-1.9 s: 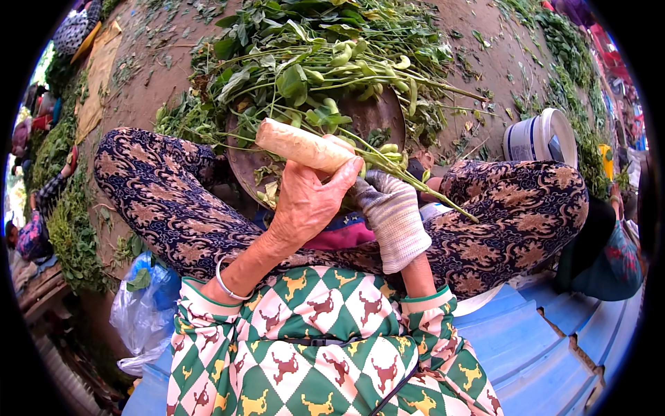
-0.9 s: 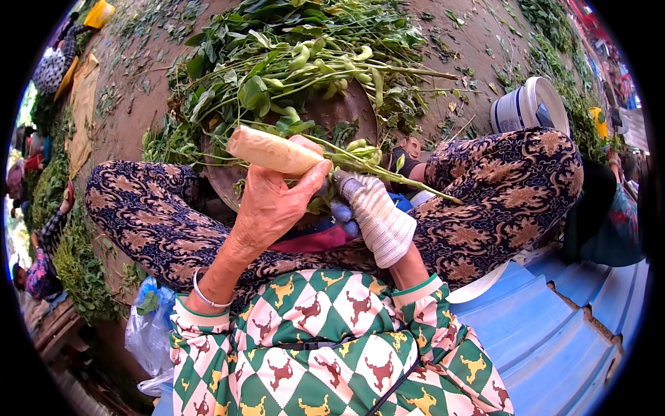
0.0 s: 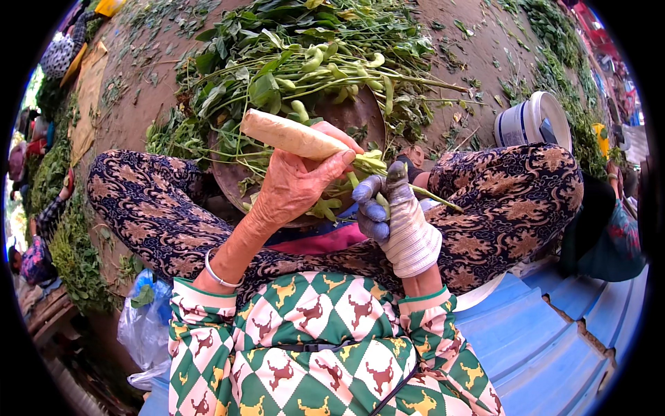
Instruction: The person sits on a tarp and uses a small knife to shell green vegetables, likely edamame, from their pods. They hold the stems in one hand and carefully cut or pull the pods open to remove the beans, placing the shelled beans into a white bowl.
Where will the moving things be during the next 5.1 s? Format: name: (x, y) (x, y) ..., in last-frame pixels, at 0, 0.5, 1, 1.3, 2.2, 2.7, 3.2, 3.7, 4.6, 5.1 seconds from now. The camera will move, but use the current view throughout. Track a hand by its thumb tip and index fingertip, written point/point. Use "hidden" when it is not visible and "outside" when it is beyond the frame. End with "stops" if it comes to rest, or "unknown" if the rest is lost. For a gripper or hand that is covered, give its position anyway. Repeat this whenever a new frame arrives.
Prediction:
knife with pale wooden handle: (301, 139) (283, 144) (296, 153) (310, 164) (282, 145) (300, 166) (296, 173) (317, 192) (277, 172) (287, 174)
slender green soybean stalk: (362, 162) (356, 151) (358, 164) (357, 166) (352, 160) (360, 165) (360, 167) (360, 165) (349, 162) (346, 162)
left hand: (352, 154)/(355, 151) (342, 156)/(343, 150) (343, 166)/(342, 161) (349, 171)/(347, 165) (335, 157)/(335, 152) (351, 177)/(345, 169) (349, 179)/(344, 169) (348, 180)/(347, 170) (333, 177)/(331, 172) (340, 185)/(337, 181)
right hand: (392, 166)/(360, 199) (372, 165)/(351, 179) (345, 187)/(353, 185) (345, 188)/(356, 192) (350, 183)/(333, 191) (341, 188)/(340, 180) (336, 193)/(336, 178) (337, 196)/(336, 184) (339, 188)/(333, 201) (333, 198)/(344, 195)

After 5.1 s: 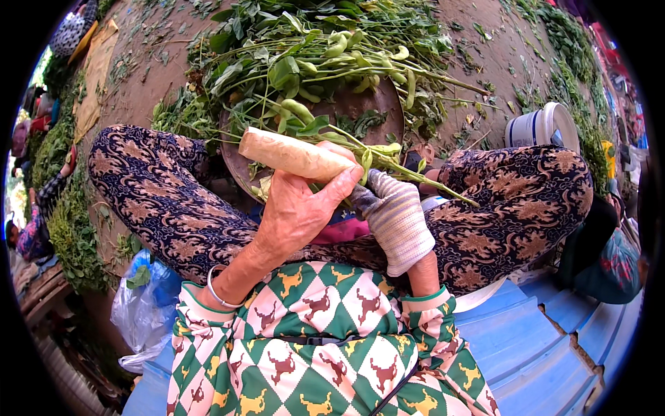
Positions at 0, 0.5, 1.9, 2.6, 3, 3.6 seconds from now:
knife with pale wooden handle: (303, 158) (316, 160) (274, 102) (345, 128) (344, 181) (302, 151)
slender green soybean stalk: (364, 152) (367, 151) (348, 142) (398, 134) (381, 144) (364, 147)
left hand: (357, 174)/(355, 170) (352, 172)/(352, 169) (325, 119)/(323, 113) (384, 152)/(389, 146) (371, 175)/(375, 163) (350, 167)/(349, 163)
right hand: (346, 187)/(357, 186) (356, 182)/(359, 190) (375, 173)/(356, 190) (442, 154)/(410, 152) (379, 169)/(366, 194) (352, 189)/(366, 192)

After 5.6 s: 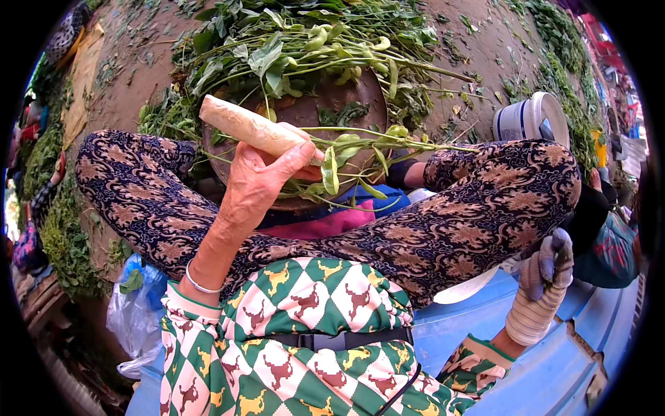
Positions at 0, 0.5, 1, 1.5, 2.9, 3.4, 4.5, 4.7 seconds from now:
knife with pale wooden handle: (262, 132) (247, 120) (239, 57) (274, 115) (299, 118) (218, 108) (256, 127) (247, 129)
slender green soybean stalk: (341, 144) (339, 129) (336, 87) (340, 101) (352, 106) (333, 99) (330, 104) (333, 109)
left hand: (313, 148)/(317, 144) (286, 126)/(291, 120) (295, 73)/(298, 79) (309, 125)/(301, 114) (339, 128)/(334, 121) (279, 105)/(283, 102) (306, 124)/(307, 121) (297, 127)/(298, 124)
right hand: (566, 253)/(549, 229) (569, 228)/(569, 216) (364, 126)/(340, 130) (368, 138)/(355, 147) (346, 141)/(347, 141) (367, 124)/(343, 128) (377, 162)/(354, 154) (475, 84)/(418, 103)

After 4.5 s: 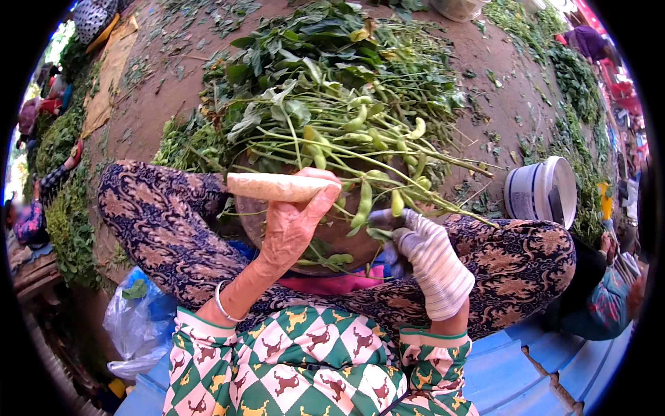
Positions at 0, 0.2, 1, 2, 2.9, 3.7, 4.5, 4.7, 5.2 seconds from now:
knife with pale wooden handle: (289, 188) (281, 189) (276, 183) (285, 195) (285, 189) (287, 187) (290, 195) stops
slender green soybean stalk: (359, 174) (360, 178) hidden (351, 186) (351, 187) stops
left hand: (336, 191)/(336, 188) (327, 193)/(328, 189) (314, 201)/(318, 197) (325, 221)/(326, 214) (329, 206)/(330, 198) (328, 202)/(325, 196) (335, 207)/(334, 200) (334, 207)/(332, 200) (329, 208)/(329, 206)
right hand: (394, 231)/(375, 221) (485, 225)/(440, 224) (334, 140)/(315, 148) (354, 208)/(349, 216) (353, 212)/(349, 220) (353, 222)/(349, 210) (340, 224)/(350, 219) (338, 221)/(352, 219) (344, 218)/(346, 226)

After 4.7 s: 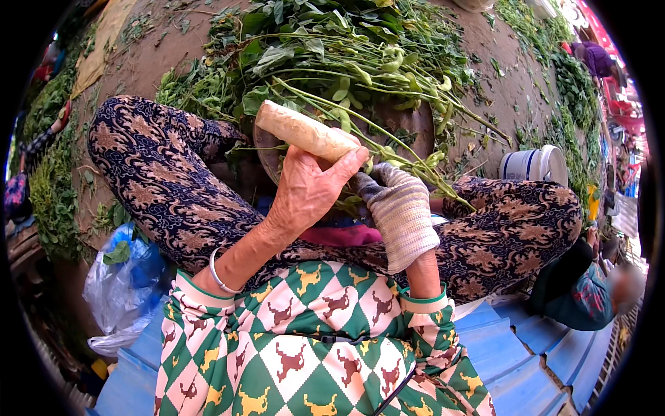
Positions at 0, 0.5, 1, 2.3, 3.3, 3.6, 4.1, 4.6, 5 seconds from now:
knife with pale wooden handle: (314, 134) (310, 139) (322, 150) (323, 156) (302, 162) (368, 192) (182, 110) hidden (51, 95)
slender green soybean stalk: (376, 146) (373, 144) (379, 149) (378, 152) (376, 152) (385, 151) (332, 114) (101, 49) (106, 69)
left hand: (363, 156)/(359, 150) (356, 157)/(355, 156) (368, 167)/(367, 162) (372, 174)/(371, 170) (352, 178)/(351, 172) (363, 181)/(373, 163) (231, 120)/(250, 98) (56, 63)/(69, 47) (69, 75)/(77, 65)
right hand: (356, 177)/(369, 177) (364, 175)/(364, 184) (362, 182)/(370, 183) (385, 166)/(368, 194) (383, 184)/(368, 178) (377, 193)/(363, 178) (510, 178)/(465, 179) (442, 124)/(437, 121) (415, 160)/(405, 167)

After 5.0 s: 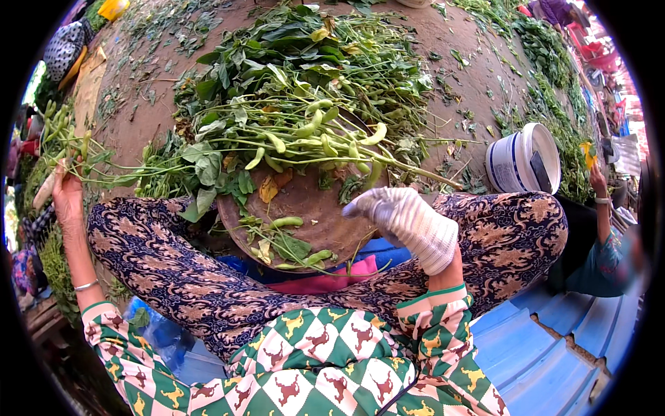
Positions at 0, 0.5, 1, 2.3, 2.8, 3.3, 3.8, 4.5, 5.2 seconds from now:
knife with pale wooden handle: (48, 187) (54, 178) (27, 237) (301, 196) (308, 197) (318, 204) (304, 187) (303, 182) (326, 195)
slender green soybean stalk: (91, 158) (85, 165) (57, 194) hidden hidden hidden hidden hidden hidden
soybean stalk with thick brownish stem: (335, 144) (337, 126) (349, 121) (349, 190) (355, 188) (352, 195) (357, 196) (356, 197) (364, 190)
left hand: (59, 168)/(64, 158) (62, 169)/(68, 155) (31, 210)/(34, 202) (348, 208)/(346, 200) (358, 208)/(350, 202) (359, 213)/(354, 205) (350, 202)/(351, 198) (348, 201)/(348, 197) (371, 217)/(371, 207)
right hand: (371, 200)/(365, 208) (374, 137)/(361, 146) (400, 134)/(387, 144) (358, 236)/(354, 236) (355, 220)/(357, 213) (354, 219)/(358, 217) (369, 218)/(349, 227) (370, 210)/(351, 230) (366, 210)/(349, 226)

